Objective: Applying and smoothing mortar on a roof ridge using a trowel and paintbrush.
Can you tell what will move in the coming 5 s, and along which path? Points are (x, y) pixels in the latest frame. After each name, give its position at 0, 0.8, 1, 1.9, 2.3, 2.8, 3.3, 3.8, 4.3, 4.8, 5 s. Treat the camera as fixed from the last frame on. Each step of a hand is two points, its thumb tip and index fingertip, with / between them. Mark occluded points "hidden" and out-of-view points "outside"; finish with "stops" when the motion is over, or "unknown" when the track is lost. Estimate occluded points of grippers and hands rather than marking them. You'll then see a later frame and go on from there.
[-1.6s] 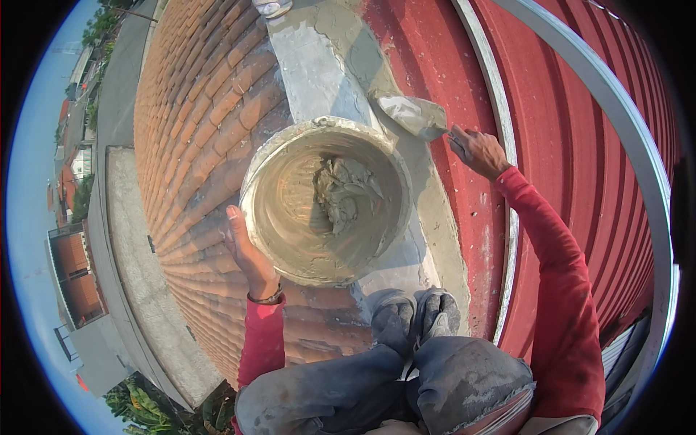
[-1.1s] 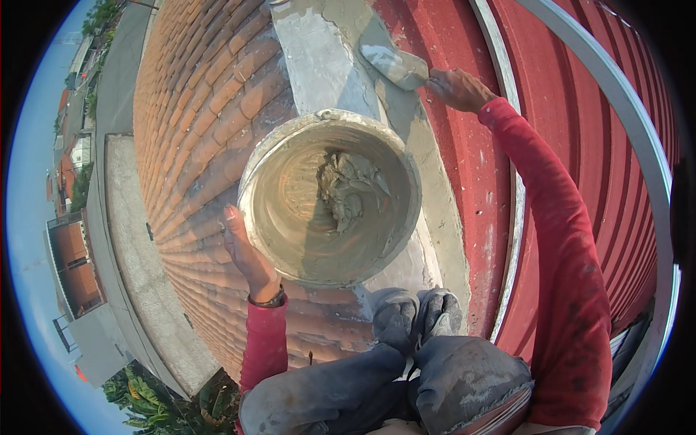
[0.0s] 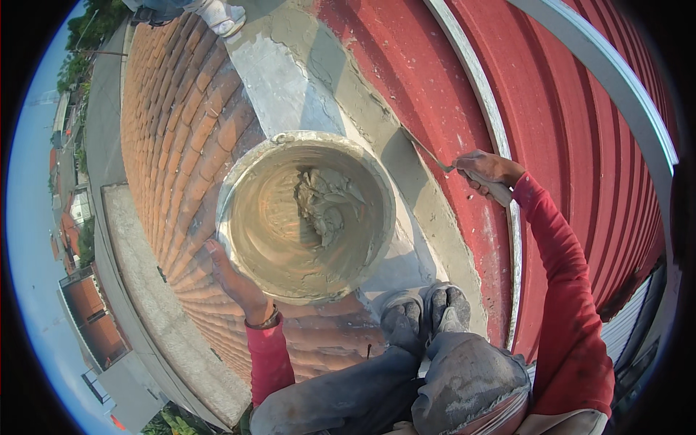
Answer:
pointed steel trowel: (433, 156) (413, 143) (415, 134) (359, 41) (346, 45) (346, 44) (350, 36) (421, 137) (372, 78) (386, 61) (351, 44)
left hand: (210, 248)/(218, 225) (210, 246)/(219, 222) (212, 245)/(220, 217) (215, 244)/(238, 226) (213, 251)/(230, 238) (213, 244)/(229, 229) (216, 241)/(233, 229) (215, 238)/(238, 222) (215, 236)/(236, 212) (218, 234)/(239, 215) (216, 236)/(239, 218)
right hand: (455, 157)/(462, 171) (432, 152)/(437, 166) (439, 144)/(437, 159) (380, 48)/(383, 62) (366, 49)/(374, 53) (370, 44)/(385, 51) (375, 39)/(379, 37) (452, 142)/(454, 135) (389, 90)/(389, 102) (407, 68)/(416, 85) (372, 49)/(381, 65)

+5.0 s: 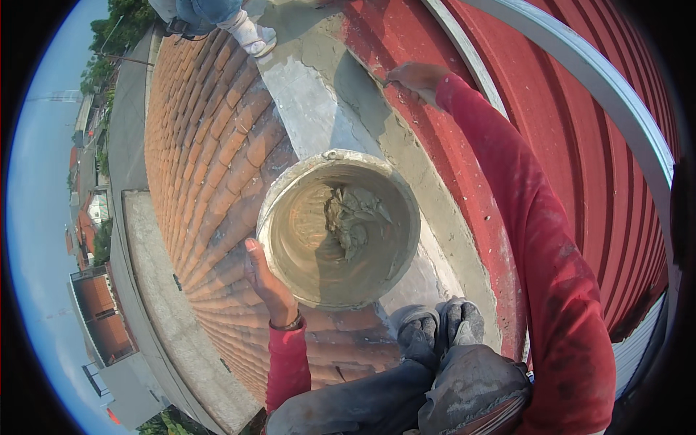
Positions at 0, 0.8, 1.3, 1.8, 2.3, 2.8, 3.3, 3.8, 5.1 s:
white plastic mortar bucket: (338, 229) (340, 232) (339, 231) (333, 228) (335, 231) (334, 232) (367, 246) (392, 231) (347, 233)
pointed steel trowel: (370, 71) (399, 115) (400, 98) (447, 163) (360, 49) (440, 172) (440, 190) (410, 257) (436, 174)
left hand: (242, 244)/(265, 230) (252, 246)/(266, 224) (248, 248)/(272, 235) (242, 248)/(263, 231) (244, 252)/(260, 236) (248, 235)/(274, 225) (334, 209)/(337, 198) (341, 198)/(347, 187) (254, 222)/(277, 225)
right hand: (389, 76)/(397, 90) (418, 141)/(422, 137) (419, 114)/(422, 110) (467, 163)/(467, 154) (386, 51)/(386, 45) (465, 180)/(467, 172) (495, 203)/(500, 194) (456, 235)/(449, 229) (455, 203)/(459, 205)

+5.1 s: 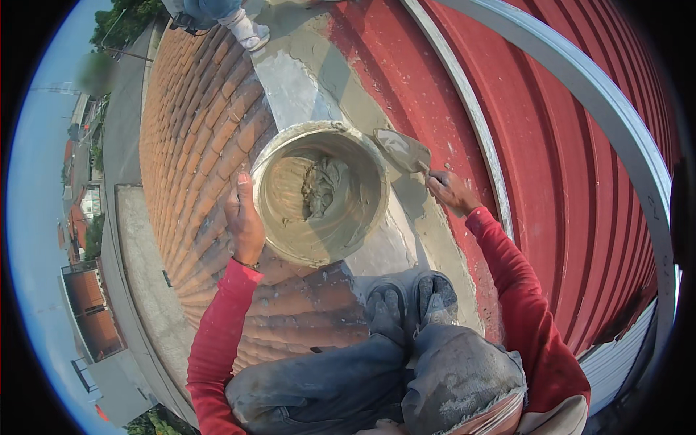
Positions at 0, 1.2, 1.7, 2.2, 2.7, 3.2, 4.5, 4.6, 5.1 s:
white plastic mortar bucket: (320, 194) (305, 195) (304, 194) (305, 197) (307, 192) (300, 195) (306, 194) stops
pointed steel trowel: (410, 154) (418, 133) (396, 122) (400, 113) (355, 47) (383, 123) (385, 94) (356, 68) (398, 128)
left hand: (238, 177)/(258, 185) (220, 196)/(230, 192) (217, 196)/(237, 201) (218, 199)/(230, 192) (219, 196)/(237, 207) (218, 196)/(240, 194) (221, 196)/(238, 194) (217, 197)/(234, 199) (218, 197)/(234, 187)
right hand: (428, 181)/(433, 185) (444, 137)/(445, 126) (422, 121)/(426, 118) (427, 108)/(428, 101) (367, 47)/(371, 44) (403, 130)/(414, 134) (411, 94)/(411, 87) (378, 61)/(381, 56) (421, 128)/(418, 122)

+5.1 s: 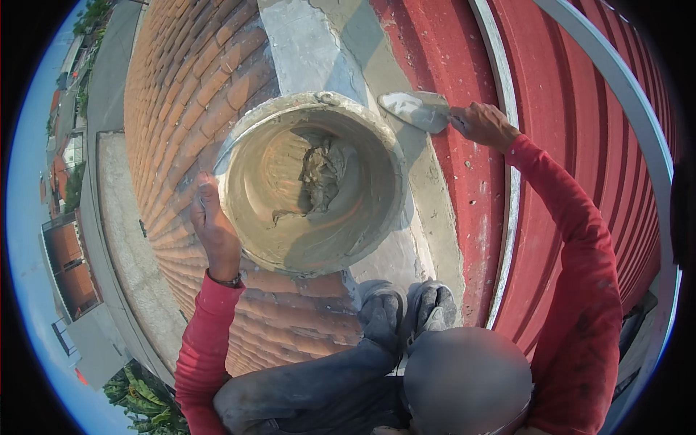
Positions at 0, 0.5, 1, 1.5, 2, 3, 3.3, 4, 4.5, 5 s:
white plastic mortar bucket: (312, 183) (314, 183) (316, 183) (365, 210) (375, 220) (315, 177) (315, 173) (315, 178) (314, 173) (307, 177)
pointed steel trowel: (425, 112) (422, 58) (444, 169) (430, 215) (381, 231) (439, 218) (465, 197) (444, 148) (452, 160) (440, 151)
left hand: (200, 183)/(220, 166) (206, 176)/(226, 162) (207, 166)/(232, 159) (325, 149)/(325, 147) (360, 166)/(355, 144) (205, 153)/(229, 140) (210, 146)/(217, 132) (201, 152)/(218, 140) (204, 148)/(226, 139) (189, 159)/(209, 145)
right hand: (452, 119)/(449, 110) (437, 67)/(441, 89) (458, 186)/(466, 202) (479, 222)/(486, 210) (414, 233)/(422, 230) (451, 245)/(454, 238) (489, 212)/(493, 202) (470, 153)/(472, 144) (482, 161)/(478, 151) (466, 155)/(469, 149)

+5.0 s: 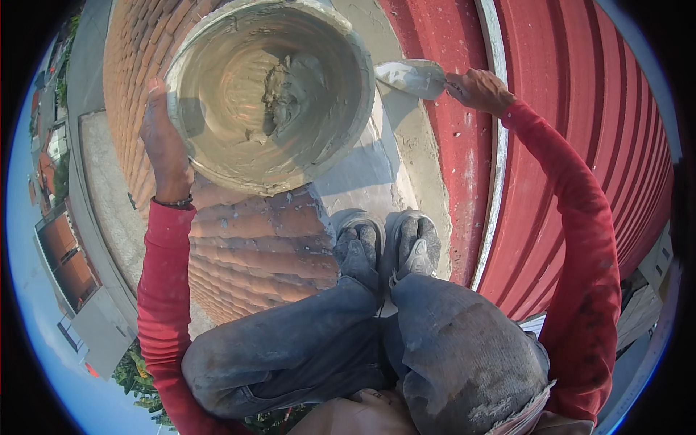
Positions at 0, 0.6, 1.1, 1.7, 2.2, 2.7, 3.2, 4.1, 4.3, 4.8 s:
white plastic mortar bucket: (271, 97) (274, 93) (283, 94) (276, 95) (276, 96) (273, 97) (316, 119) outside (202, 6) (192, 8)
pointed steel trowel: (421, 79) (446, 145) outside (443, 165) (404, 44) (442, 148) (343, 131) outside outside outside
left hand: (149, 88)/(172, 77) (158, 84)/(175, 76) (167, 85)/(184, 78) (163, 87)/(186, 80) (164, 84)/(195, 81) (159, 87)/(194, 80) (284, 49)/(287, 48) (143, 10)/(171, 11) (157, 11)/(184, 13) (156, 13)/(184, 13)
right hand: (449, 84)/(452, 78) (475, 150)/(473, 141) (437, 4)/outside (466, 177)/(467, 169) (434, 57)/(433, 77) (464, 166)/(463, 179) (365, 136)/(390, 131) outside outside outside

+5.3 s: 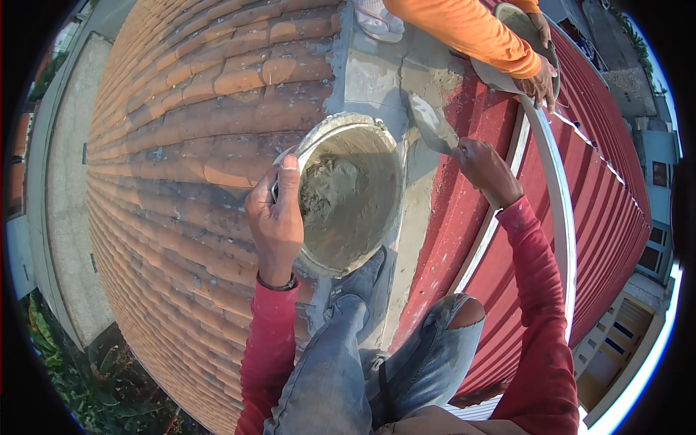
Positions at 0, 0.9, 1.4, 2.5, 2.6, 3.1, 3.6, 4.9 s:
white plastic mortar bucket: (343, 195) (344, 198) (352, 196) (356, 205) (352, 206) (357, 205) (353, 203) (322, 196)
pointed steel trowel: (437, 129) (438, 135) (432, 133) (428, 115) (429, 140) (439, 139) (454, 176) (405, 198)
left hand: (289, 162)/(302, 161) (281, 163)/(296, 167) (285, 157)/(301, 165) (301, 173)/(307, 175) (298, 170)/(308, 174) (298, 169)/(311, 171) (294, 173)/(301, 169) (235, 182)/(252, 173)
right hand: (457, 145)/(461, 149) (460, 150)/(458, 146) (453, 151)/(458, 152) (447, 131)/(450, 127) (448, 161)/(451, 156) (452, 164)/(455, 159) (461, 206)/(467, 210) (414, 224)/(410, 234)

